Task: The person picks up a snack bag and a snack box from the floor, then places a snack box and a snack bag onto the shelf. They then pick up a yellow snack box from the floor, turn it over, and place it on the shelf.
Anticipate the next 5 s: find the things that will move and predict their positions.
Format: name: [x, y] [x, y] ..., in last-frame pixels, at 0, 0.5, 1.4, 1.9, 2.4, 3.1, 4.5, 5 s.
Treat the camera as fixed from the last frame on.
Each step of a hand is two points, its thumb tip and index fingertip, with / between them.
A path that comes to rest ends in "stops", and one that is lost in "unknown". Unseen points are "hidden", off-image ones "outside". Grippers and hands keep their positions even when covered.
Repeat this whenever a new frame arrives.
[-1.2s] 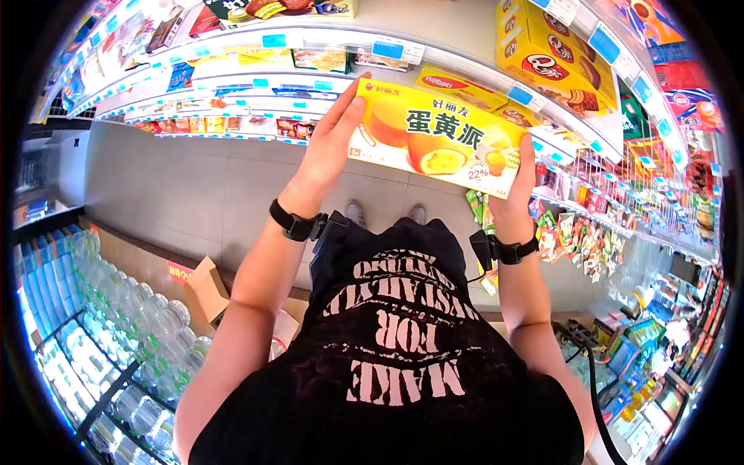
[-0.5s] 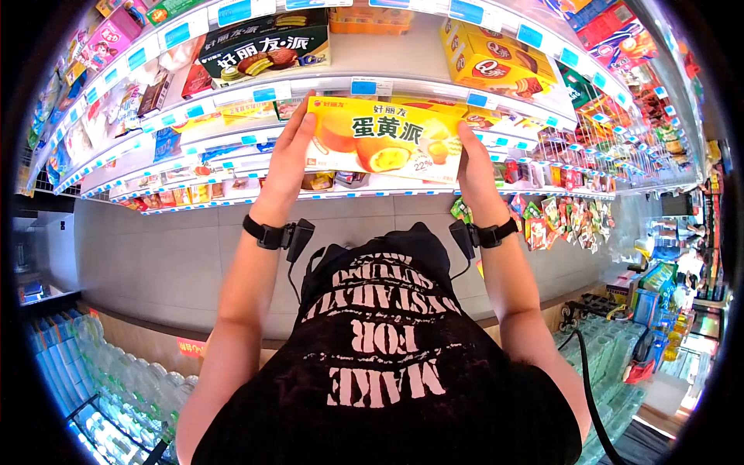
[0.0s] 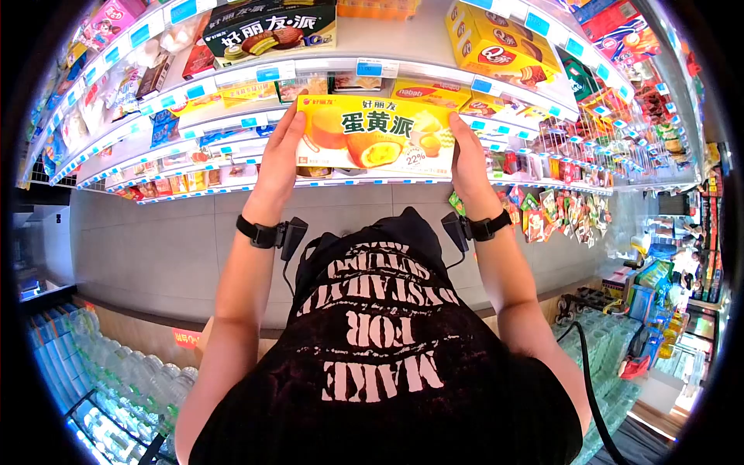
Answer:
yellow custard pie snack box: [374, 137] [391, 141] [407, 145] [407, 147] [400, 154] [394, 152] [398, 151] [386, 135]
left hand: [298, 114]/[306, 101] [309, 116]/[321, 97] [329, 116]/[334, 104] [333, 116]/[337, 99] unknown
right hand: [457, 115]/[435, 113] [473, 127]/[452, 123] [490, 134]/[468, 129] [484, 135]/[464, 128] [480, 141]/[461, 136] [473, 137]/[454, 136] [465, 145]/[449, 143] [451, 126]/[440, 122]

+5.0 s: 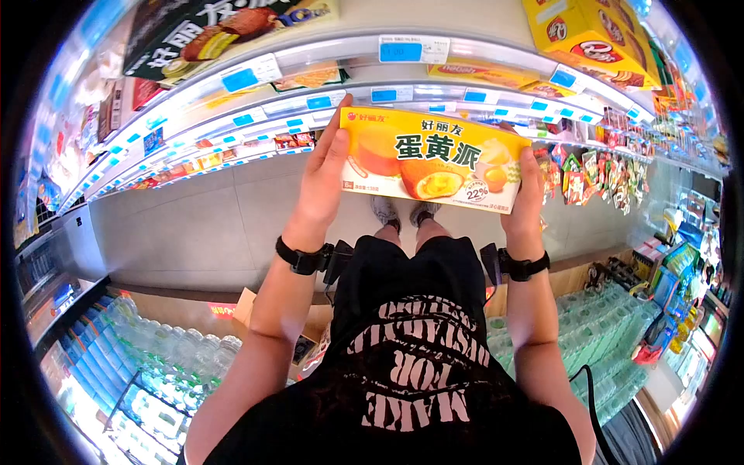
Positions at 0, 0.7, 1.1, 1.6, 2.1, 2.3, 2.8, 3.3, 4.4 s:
yellow custard pie snack box: [430, 158] [520, 53] [516, 38] [509, 7] outside outside outside outside [518, 2]
left hand: [343, 131]/[351, 105] [382, 50]/outside [263, 34]/outside [432, 43]/outside outside outside outside outside [572, 205]/[574, 198]
right hand: [523, 149]/[504, 130] [581, 131]/[634, 86] [594, 113]/[625, 80] [552, 76]/[603, 49] [548, 47]/[597, 30] [548, 54]/[595, 32] [537, 70]/[584, 36] [529, 111]/[532, 95] [573, 207]/[562, 194]

